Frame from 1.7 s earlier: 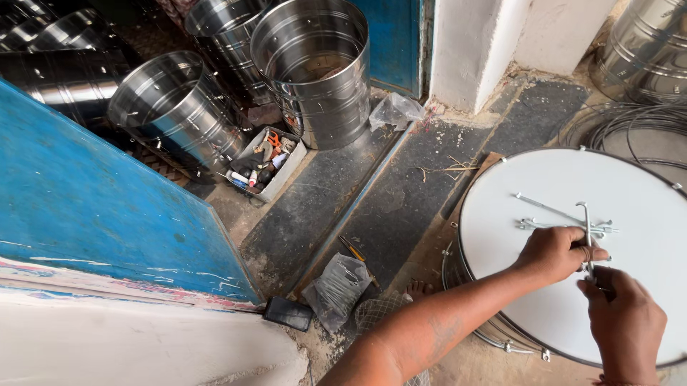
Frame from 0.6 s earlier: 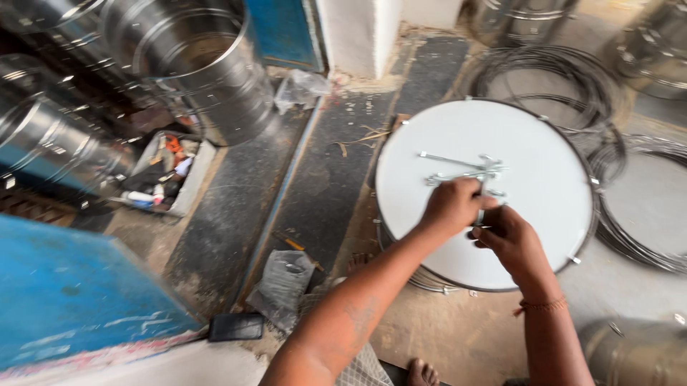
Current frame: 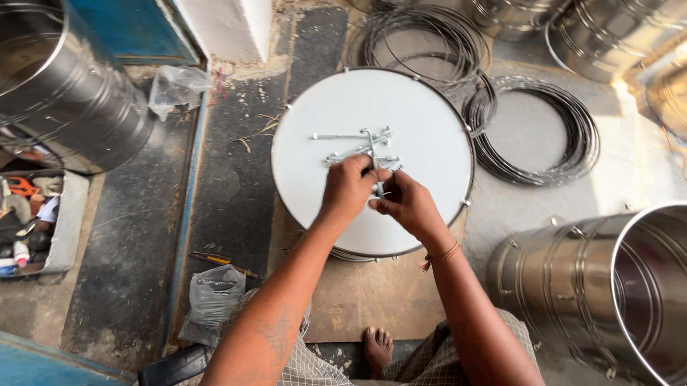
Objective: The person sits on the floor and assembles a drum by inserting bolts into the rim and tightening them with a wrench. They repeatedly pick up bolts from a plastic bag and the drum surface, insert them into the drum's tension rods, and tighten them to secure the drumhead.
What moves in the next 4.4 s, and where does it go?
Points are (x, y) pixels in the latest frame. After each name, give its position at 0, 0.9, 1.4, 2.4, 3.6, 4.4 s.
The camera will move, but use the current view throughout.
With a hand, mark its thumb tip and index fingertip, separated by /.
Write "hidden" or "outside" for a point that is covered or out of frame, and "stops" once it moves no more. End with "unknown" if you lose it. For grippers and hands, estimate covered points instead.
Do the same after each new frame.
steel drum with white drumhead: (371, 164) (371, 164) (371, 164) (386, 160) (355, 142) (355, 142)
silver hooked tension bolt: (375, 163) (369, 165) (400, 176) (499, 174) (446, 213) (433, 227)
left hand: (387, 171)/(373, 173) (383, 171)/(372, 174) (384, 191)/(365, 188) (318, 197)/(312, 206) (412, 207)/(396, 208) (493, 197)/(485, 145)
right hand: (367, 206)/(387, 194) (369, 214)/(385, 200) (395, 171)/(398, 178) (488, 171)/(498, 185) (440, 218)/(452, 214) (430, 235)/(434, 231)

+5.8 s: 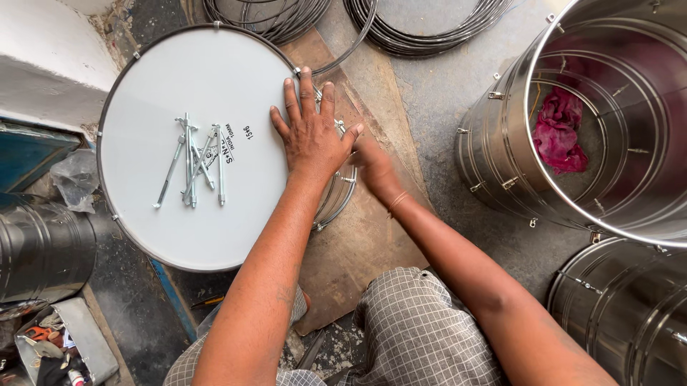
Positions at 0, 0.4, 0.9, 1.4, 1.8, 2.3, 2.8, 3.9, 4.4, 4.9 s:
silver hooked tension bolt: (220, 164) (220, 164) (220, 164) (220, 164) (220, 164) (220, 164) (222, 178) (185, 200) (216, 193) (197, 207)
left hand: (361, 128)/(328, 86) (359, 131)/(327, 86) (358, 130)/(330, 84) (359, 132)/(331, 85) (361, 133)/(329, 84) (239, 194)/(221, 188) (251, 216)/(252, 216) (195, 190)/(201, 194) (220, 191)/(217, 195) (211, 197)/(207, 206)
right hand: (359, 152)/(358, 132) (374, 136)/(378, 120) (334, 181)/(336, 156) (336, 173)/(334, 163) (345, 172)/(342, 164) (299, 168)/(308, 158) (239, 196)/(243, 196) (251, 221)/(231, 198) (257, 218)/(265, 202) (226, 242)/(245, 221)

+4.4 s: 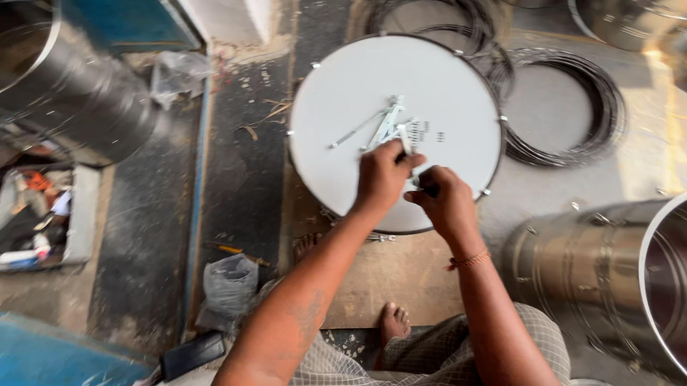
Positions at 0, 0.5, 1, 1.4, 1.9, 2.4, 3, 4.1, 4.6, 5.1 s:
steel drum with white drumhead: (396, 136) (396, 136) (396, 136) (396, 136) (396, 136) (404, 141) (387, 148) (375, 118) stops
silver hooked tension bolt: (409, 155) (399, 157) (405, 165) (408, 154) (451, 177) (459, 220) (527, 162) (471, 195) (470, 196) (463, 197)
left hand: (422, 156)/(407, 158) (413, 156)/(397, 162) (416, 161)/(396, 164) (422, 158)/(397, 162) (440, 179)/(423, 174) (307, 138)/(289, 133) (351, 181)/(335, 165) (441, 208)/(440, 200) (445, 203)/(445, 198) (464, 189)/(445, 182)
right hand: (409, 195)/(422, 186) (394, 197)/(410, 190) (393, 203)/(409, 193) (398, 208)/(413, 199) (461, 164)/(460, 170) (470, 198)/(469, 206) (531, 173)/(528, 177) (472, 193)/(483, 188) (468, 198)/(479, 195) (469, 207)/(479, 202)

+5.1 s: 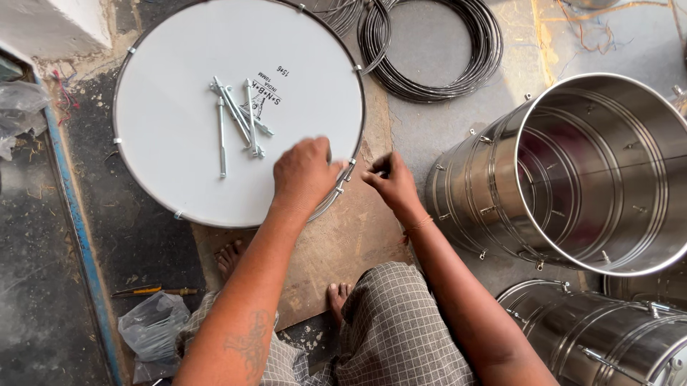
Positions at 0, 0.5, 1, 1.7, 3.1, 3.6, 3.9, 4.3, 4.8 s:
steel drum with white drumhead: (238, 112) (238, 112) (238, 112) (238, 112) (238, 112) (238, 112) (238, 112) (238, 112) (264, 121)
silver hooked tension bolt: (347, 173) (359, 183) (359, 177) (363, 175) (361, 174) (359, 181) hidden hidden hidden
silver hooked tension bolt: (251, 116) (251, 116) (251, 116) (251, 116) (251, 116) (251, 116) (251, 116) (251, 116) (258, 99)
left hand: (346, 164)/(324, 162) (395, 138)/(369, 83) (390, 143)/(371, 96) (390, 141)/(372, 97) (383, 139)/(370, 95) (383, 141)/(371, 96) (382, 139)/(369, 96) (376, 147)/(368, 109) (230, 183)/(212, 166)
right hand: (367, 176)/(376, 169) (351, 194)/(356, 191) (344, 185)/(353, 173) (349, 182)/(357, 163) (344, 180)/(348, 169) (344, 182)/(349, 165) (349, 184)/(351, 170) (356, 185)/(357, 180) (259, 130)/(263, 111)

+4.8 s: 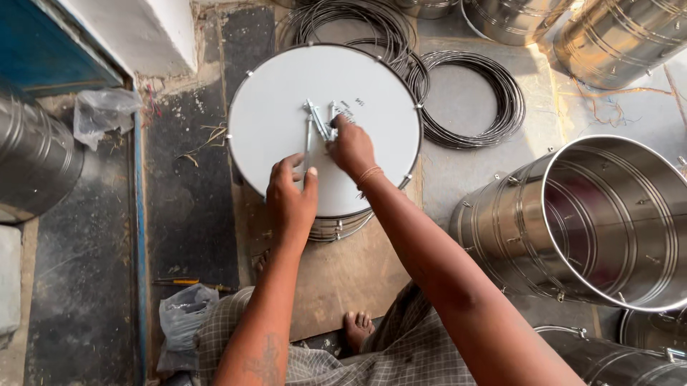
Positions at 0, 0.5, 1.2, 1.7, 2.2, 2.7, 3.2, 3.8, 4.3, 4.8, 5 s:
steel drum with white drumhead: (324, 139) (331, 143) (338, 148) stops
silver hooked tension bolt: (333, 118) (386, 138) hidden hidden hidden hidden (319, 216) (364, 198) (352, 196) (367, 211) (366, 210)
left hand: (314, 172)/(302, 158) (314, 153)/(308, 148) (343, 281)/(349, 268) outside/(248, 381) outside (209, 373)/(210, 352) (355, 234)/(351, 225) (374, 200)/(364, 199) (361, 188)/(354, 195) (377, 207)/(362, 212) (377, 205)/(362, 210)
right hand: (330, 141)/(335, 127) (399, 163)/(381, 140) (394, 215)/(394, 197) (385, 232)/(385, 224) (388, 238)/(388, 230) (381, 219)/(382, 213) (410, 226)/(411, 206) (369, 223)/(374, 210) (378, 228)/(379, 213) (363, 247)/(371, 236) (363, 247)/(372, 237)

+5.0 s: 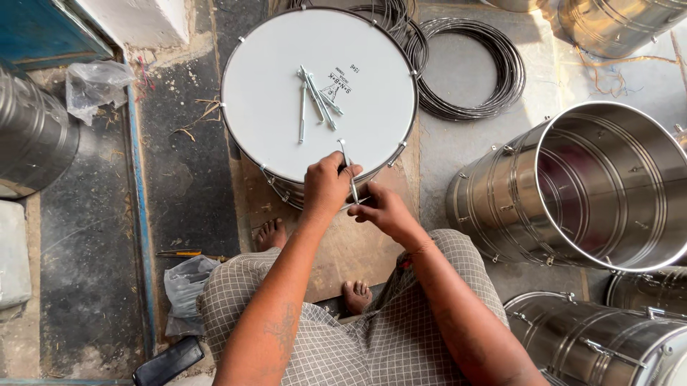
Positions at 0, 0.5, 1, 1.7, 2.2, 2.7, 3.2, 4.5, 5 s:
steel drum with white drumhead: (319, 104) (319, 104) (319, 104) (319, 104) (319, 104) (319, 104) (323, 102) (295, 101) (295, 97)
silver hooked tension bolt: (350, 173) (350, 175) (347, 173) (382, 154) (378, 187) (395, 170) (394, 162) (401, 146) (389, 148)
bunch of silver tension bolts: (316, 100) (316, 100) (316, 100) (308, 101) (168, 249) hidden hidden (207, 255) (207, 255)
left hand: (361, 165)/(346, 171) (361, 168)/(342, 173) (354, 171)/(343, 177) (314, 103)/(302, 94) (176, 255)/(158, 253) (188, 177)/(167, 176) (232, 114)/(214, 107) (366, 125)/(355, 121) (362, 122)/(352, 125)
right hand: (347, 209)/(356, 200) (344, 211)/(361, 203) (353, 199)/(351, 196) (366, 173)/(364, 179) (376, 184)/(371, 186) (383, 186)/(381, 187) (382, 177)/(378, 179) (412, 134)/(412, 129) (394, 143)/(398, 138)

